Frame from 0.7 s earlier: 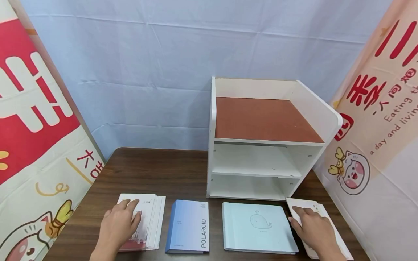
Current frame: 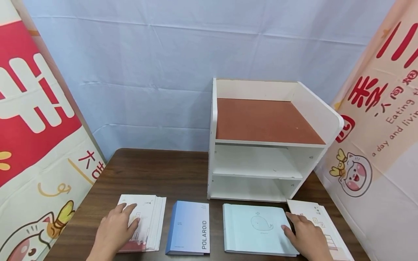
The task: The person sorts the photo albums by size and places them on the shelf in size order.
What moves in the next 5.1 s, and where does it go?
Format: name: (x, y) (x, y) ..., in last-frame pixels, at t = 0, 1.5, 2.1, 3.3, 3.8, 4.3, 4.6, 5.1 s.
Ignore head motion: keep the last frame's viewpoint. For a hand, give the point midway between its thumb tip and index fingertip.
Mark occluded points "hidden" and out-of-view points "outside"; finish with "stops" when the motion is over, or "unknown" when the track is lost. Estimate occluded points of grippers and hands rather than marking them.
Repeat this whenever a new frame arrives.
left hand: (142, 213) (166, 222) (177, 219) (210, 222) (222, 226) (229, 230) (232, 233) (236, 234)
right hand: (290, 221) (289, 232) (293, 230) (293, 237) (290, 239) (289, 242) (286, 241) (283, 241)

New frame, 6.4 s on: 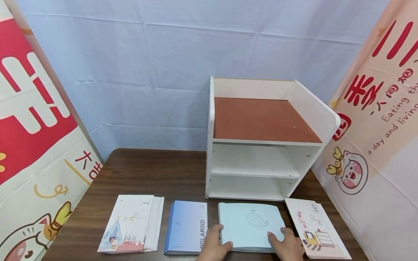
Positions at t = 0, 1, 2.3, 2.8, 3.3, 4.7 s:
light blue whale photo album: (252, 226) (253, 224) (254, 223) (254, 223) (255, 221) (257, 212)
left hand: (232, 234) (227, 230) (227, 233) (226, 232) (225, 230) (223, 221)
right hand: (281, 234) (292, 231) (282, 231) (282, 233) (284, 233) (291, 228)

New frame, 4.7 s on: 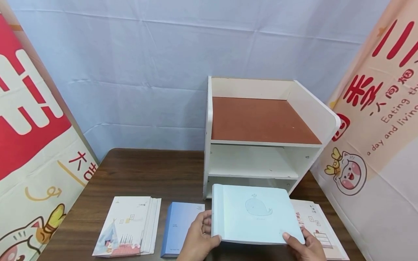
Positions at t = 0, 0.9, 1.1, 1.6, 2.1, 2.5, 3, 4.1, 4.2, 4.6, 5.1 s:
light blue whale photo album: (255, 214) (259, 210) (260, 209) (261, 203) (262, 201) (264, 195) (268, 187) (274, 178) (276, 176) (280, 172) (283, 166)
left hand: (221, 224) (224, 218) (225, 216) (225, 213) (225, 211) (226, 206) (230, 197) (236, 188) (237, 188) (239, 183) (240, 177)
right hand: (290, 229) (297, 225) (297, 222) (301, 217) (304, 218) (307, 212) (310, 205) (320, 195) (323, 195) (329, 191) (336, 186)

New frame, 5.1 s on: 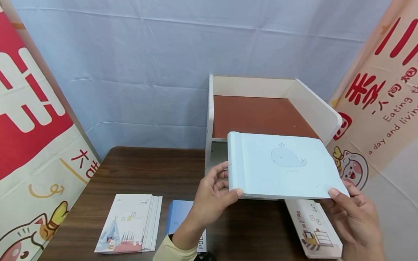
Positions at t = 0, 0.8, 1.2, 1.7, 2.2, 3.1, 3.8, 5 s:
light blue whale photo album: (283, 165) (288, 155) (284, 147) (280, 139) (279, 134) (278, 120) (275, 116) (270, 118)
left hand: (240, 175) (243, 165) (241, 158) (241, 150) (241, 144) (241, 125) (241, 120) (242, 130)
right hand: (336, 186) (340, 173) (334, 163) (328, 153) unknown

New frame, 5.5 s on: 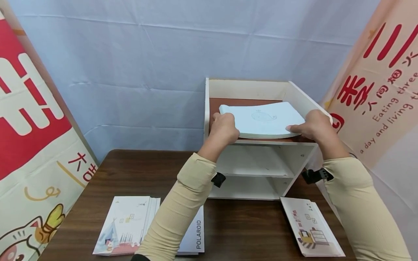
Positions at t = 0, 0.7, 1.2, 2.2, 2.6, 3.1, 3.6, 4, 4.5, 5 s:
left hand: (238, 131) (237, 131) (242, 133) (244, 143) (245, 152) (245, 163) (246, 176) (249, 182) (252, 193) (252, 199)
right hand: (300, 127) (297, 130) (290, 127) (293, 135) (294, 144) (287, 160) (284, 172) (284, 181) (285, 191) (290, 198)

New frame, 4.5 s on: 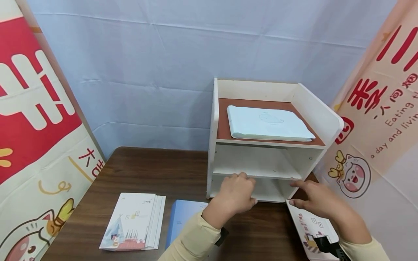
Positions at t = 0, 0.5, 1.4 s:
left hand: (259, 194) (259, 201) (262, 212)
right hand: (293, 194) (297, 200) (305, 210)

